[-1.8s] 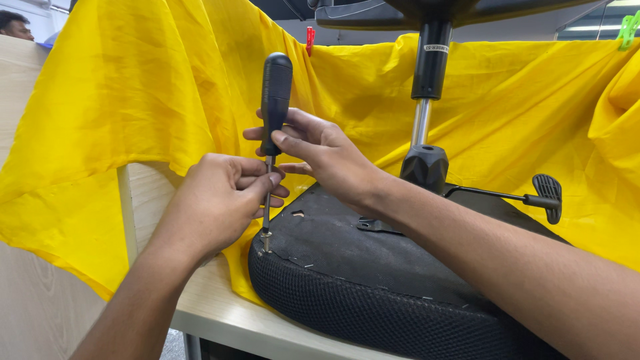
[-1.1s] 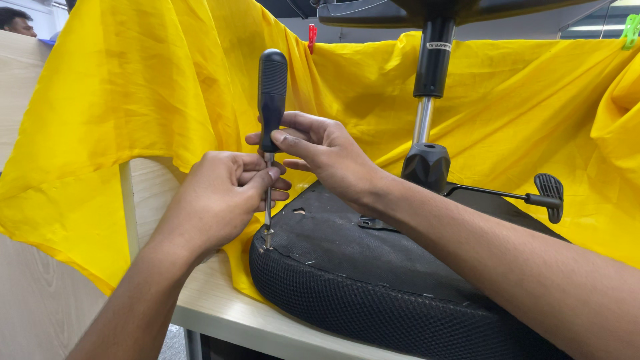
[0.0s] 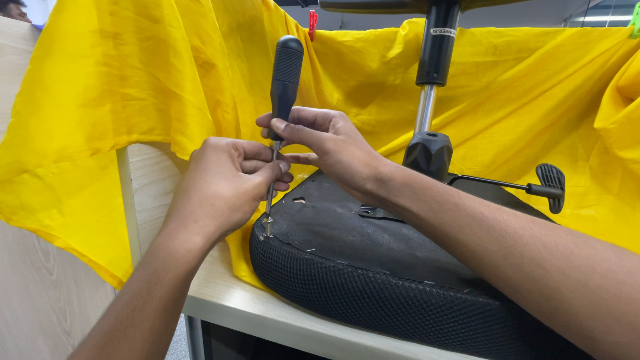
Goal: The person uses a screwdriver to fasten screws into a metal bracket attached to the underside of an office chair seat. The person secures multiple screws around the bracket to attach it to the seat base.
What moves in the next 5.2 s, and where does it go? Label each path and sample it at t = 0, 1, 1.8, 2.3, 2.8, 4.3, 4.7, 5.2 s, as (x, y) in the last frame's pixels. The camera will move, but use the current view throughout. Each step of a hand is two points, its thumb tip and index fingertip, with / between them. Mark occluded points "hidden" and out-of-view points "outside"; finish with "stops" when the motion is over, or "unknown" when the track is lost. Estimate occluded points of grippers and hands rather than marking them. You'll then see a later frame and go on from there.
left hand: (282, 162)/(286, 170) (287, 166)/(290, 179) (278, 176)/(283, 184) (280, 172)/(284, 165) (271, 176)/(278, 174) (283, 179)/(281, 183) (275, 182)/(286, 185) (285, 178)/(283, 182)
right hand: (279, 127)/(265, 128) (279, 130)/(263, 129) (279, 125)/(263, 121) (283, 111)/(278, 102) (277, 119)/(280, 107) (278, 127)/(266, 119) (266, 135)/(270, 137) (262, 142)/(270, 133)

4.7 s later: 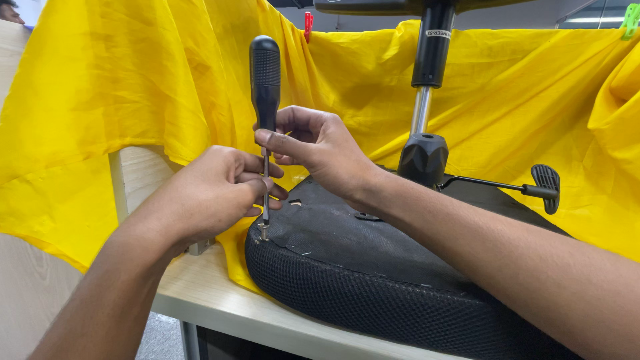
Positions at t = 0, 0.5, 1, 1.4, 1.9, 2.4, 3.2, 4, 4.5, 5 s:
black-handled screwdriver: (266, 130) (271, 129) (268, 129) (268, 130) (270, 131) (270, 132) (277, 132) (268, 135) (269, 132) (280, 136)
left hand: (270, 183)/(281, 187) (279, 180)/(277, 183) (274, 186)/(277, 189) (275, 167)/(275, 175) (278, 176)/(277, 178) (277, 175)/(281, 177) (278, 180)/(275, 178) (278, 169)/(279, 182) (277, 182)/(277, 181) (282, 183)/(278, 192)
right hand: (260, 136)/(264, 139) (255, 143)/(264, 134) (259, 143)/(259, 136) (273, 128)/(258, 127) (258, 144)/(279, 142) (259, 146)/(263, 139) (259, 143)/(273, 144) (269, 130)/(258, 127) (258, 147)/(276, 146) (260, 151)/(279, 147)

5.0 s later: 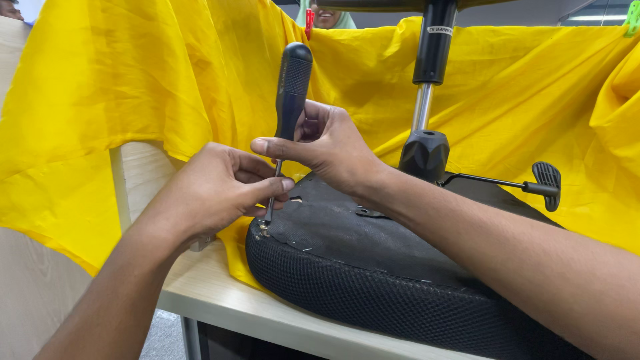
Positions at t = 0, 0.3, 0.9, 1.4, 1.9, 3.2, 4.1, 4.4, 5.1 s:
black-handled screwdriver: (284, 133) (264, 134) (272, 131) (277, 134) (281, 139) (285, 138) (282, 140) (276, 137) (267, 140)
left hand: (286, 180)/(281, 189) (277, 176)/(278, 185) (284, 179)/(287, 188) (288, 178)/(287, 184) (284, 179)/(281, 182) (280, 185)/(281, 186) (285, 183)/(297, 182) (283, 182)/(286, 187) (276, 182)/(280, 188)
right hand: (264, 147)/(282, 143) (269, 141)/(257, 130) (256, 152)/(279, 143) (272, 136)/(278, 139) (282, 134)/(272, 133) (277, 130)/(259, 123) (271, 138)/(266, 144) (264, 144)/(274, 152) (266, 135)/(263, 132)

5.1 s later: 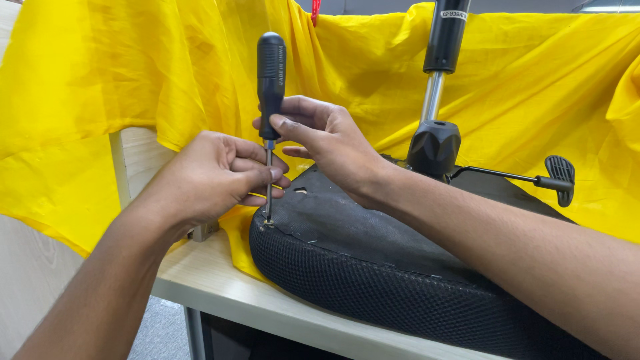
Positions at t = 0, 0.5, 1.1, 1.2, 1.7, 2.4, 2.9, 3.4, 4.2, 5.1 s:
black-handled screwdriver: (270, 127) (279, 125) (280, 127) (271, 128) (285, 129) (277, 129) stops
right hand: (270, 122)/(266, 118) (267, 130)/(278, 130) (278, 130)/(268, 121) (280, 128)/(265, 118) (269, 138)/(287, 131) (271, 129)/(267, 126) (273, 136)/(272, 128) (266, 142)/(285, 139) (273, 124)/(261, 120) (274, 127)/(263, 121)

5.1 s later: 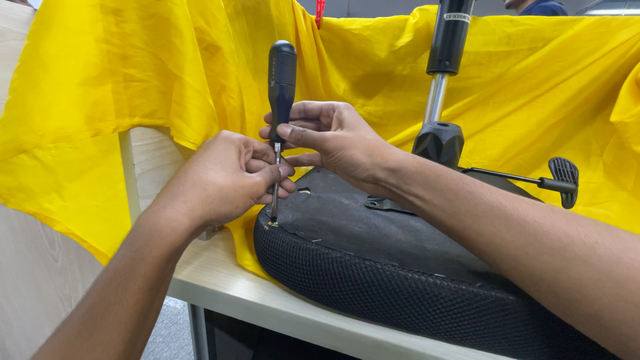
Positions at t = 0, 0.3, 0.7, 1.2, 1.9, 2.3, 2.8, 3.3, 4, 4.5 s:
black-handled screwdriver: (278, 131) (280, 129) (288, 134) (318, 113) (402, 152) (376, 164) (370, 169) (369, 166) (387, 154) (395, 150)
left hand: (291, 166)/(291, 181) (279, 172)/(292, 180) (284, 172)/(300, 176) (306, 150)/(312, 151) (335, 146)/(338, 148) (354, 151)/(362, 151) (341, 155)/(355, 152) (349, 163)/(349, 171) (358, 175)/(356, 176) (357, 171)/(356, 172)
right hand: (279, 129)/(268, 123) (270, 133)/(287, 129) (275, 129)/(293, 130) (311, 117)/(318, 112) (380, 145)/(388, 150) (362, 160)/(368, 164) (365, 153)/(355, 170) (367, 158)/(358, 168) (386, 140)/(381, 153) (388, 142)/(385, 149)

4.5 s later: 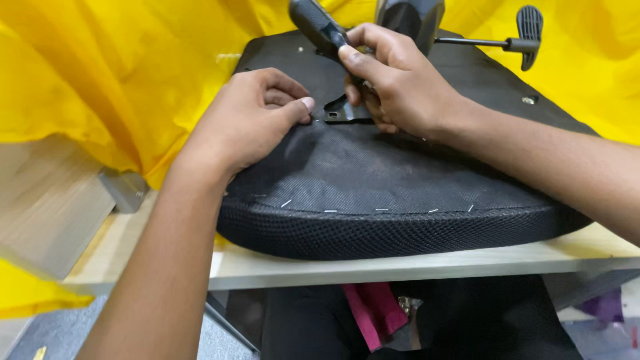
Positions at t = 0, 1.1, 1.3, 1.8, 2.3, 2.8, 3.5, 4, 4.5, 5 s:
black-handled screwdriver: (355, 63) (426, 101) (459, 150) (519, 125) (614, 110) (569, 79) (536, 73) (524, 84) (534, 86) (590, 27)
left hand: (309, 106)/(305, 100) (323, 120)/(316, 116) (353, 154)/(342, 152) (397, 107)/(380, 116) (464, 99)/(458, 109) (601, 50)/(577, 65) (560, 83)/(543, 94) (561, 98)/(544, 107) (567, 98)/(553, 105) (293, 131)/(285, 117)
right hand: (346, 55)/(338, 59) (408, 101)/(413, 89) (434, 146)/(446, 138) (486, 109)/(485, 156) (564, 99)/(587, 126) (537, 71)/(530, 79) (510, 92)/(516, 95) (512, 108)/(506, 108) (517, 101)/(525, 110) (529, 53)/(533, 52)

